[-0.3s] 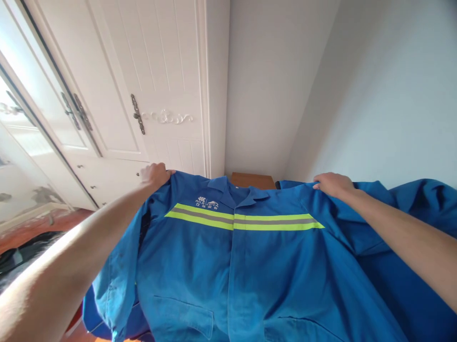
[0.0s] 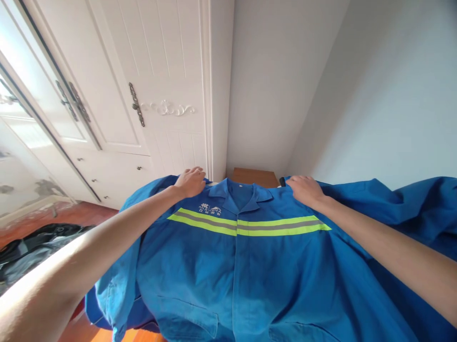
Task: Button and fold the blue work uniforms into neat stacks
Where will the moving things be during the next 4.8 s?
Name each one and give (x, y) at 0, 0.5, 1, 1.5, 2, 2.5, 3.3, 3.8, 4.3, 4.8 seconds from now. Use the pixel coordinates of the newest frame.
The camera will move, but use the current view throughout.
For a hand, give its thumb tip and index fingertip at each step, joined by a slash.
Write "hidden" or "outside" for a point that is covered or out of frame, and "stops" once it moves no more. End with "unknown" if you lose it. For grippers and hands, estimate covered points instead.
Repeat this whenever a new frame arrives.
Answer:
blue work jacket with reflective stripe: (237, 271) (239, 272) (238, 276) (236, 277) (238, 274) (239, 274) (239, 285) (239, 285) (237, 276) (239, 280)
left hand: (205, 182)/(205, 177) (232, 193)/(224, 184) (225, 186)/(223, 182) (227, 184)/(227, 184) (232, 181)/(229, 178) (234, 210)/(229, 197) (219, 278)/(223, 247) (197, 262)/(201, 238) outside/(157, 316) (174, 318)/(172, 306)
right hand: (295, 187)/(287, 187) (251, 193)/(255, 186) (253, 196)/(255, 193) (262, 191)/(261, 193) (262, 187)/(263, 189) (238, 218)/(241, 204) (251, 284)/(245, 249) (307, 325)/(295, 272) outside outside

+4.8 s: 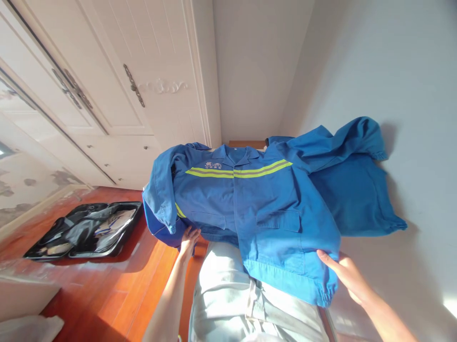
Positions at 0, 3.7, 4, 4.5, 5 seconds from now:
left hand: (200, 228)/(197, 225) (248, 170)/(241, 164) (249, 170)/(241, 164) (248, 171)/(241, 164) (283, 163)/(278, 155)
right hand: (316, 248)/(313, 247) (369, 135)/(374, 130) (353, 145)/(357, 135) (439, 62)/(423, 66) (456, 55)/(441, 38)

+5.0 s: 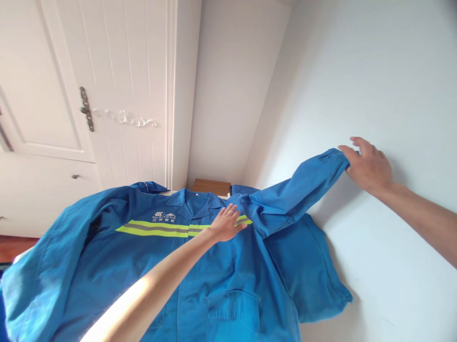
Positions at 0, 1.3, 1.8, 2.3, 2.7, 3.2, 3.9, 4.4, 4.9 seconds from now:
blue work jacket with reflective stripe: (189, 277) (193, 274) (187, 273) (180, 276) (174, 292) (180, 282) (179, 281) (188, 266) (190, 269)
left hand: (245, 222)/(241, 211) (244, 206)/(239, 201) (246, 206)/(240, 201) unknown
right hand: (349, 162)/(338, 149) (342, 134)/(366, 135) (305, 90)/(307, 79) (195, 268)/(194, 254) (213, 281)/(205, 255) (230, 207)/(233, 201) (236, 199)/(240, 200) (259, 224)/(259, 221) (265, 223)/(265, 229)

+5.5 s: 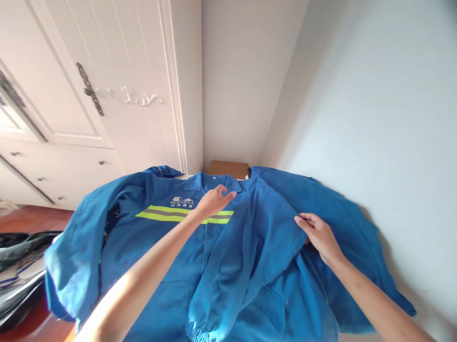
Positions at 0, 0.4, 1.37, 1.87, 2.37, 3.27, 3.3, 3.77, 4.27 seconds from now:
blue work jacket with reflective stripe: (206, 261) (205, 267) (208, 271) (208, 267) (208, 267) (201, 275) stops
left hand: (235, 194)/(228, 193) (214, 281)/(205, 258) (203, 278)/(197, 259) (194, 325)/(194, 325) (201, 333)/(199, 335) (235, 275)/(241, 253) (238, 269)/(242, 248) (244, 264)/(240, 238) (245, 267)/(241, 238)
right hand: (294, 215)/(296, 216) (296, 289)/(293, 275) (245, 329)/(244, 327) (242, 338)/(238, 332) (239, 335)/(236, 330) (241, 279)/(236, 253) (241, 280)/(237, 252) (273, 291)/(261, 276) (293, 312)/(281, 308)

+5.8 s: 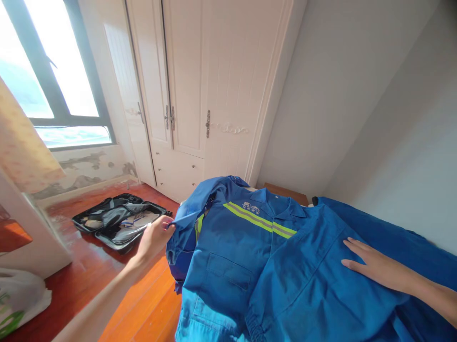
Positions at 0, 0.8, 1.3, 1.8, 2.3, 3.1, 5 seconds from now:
blue work jacket with reflective stripe: hidden (271, 267) (270, 264) (266, 269) (265, 269) (265, 258) (270, 266)
right hand: (343, 255)/(340, 244) (279, 220)/(294, 185) (332, 249)/(320, 234) unknown

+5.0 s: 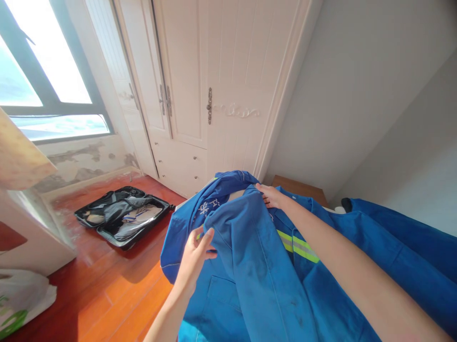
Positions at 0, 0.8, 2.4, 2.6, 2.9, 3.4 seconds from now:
blue work jacket with reflective stripe: (289, 290) (296, 299) (313, 324) (308, 320) (309, 325) (314, 328)
right hand: (253, 186)/(254, 195) (267, 224)/(271, 212) (309, 283)/(304, 266) (317, 281)/(309, 266) outside/(331, 340) unknown

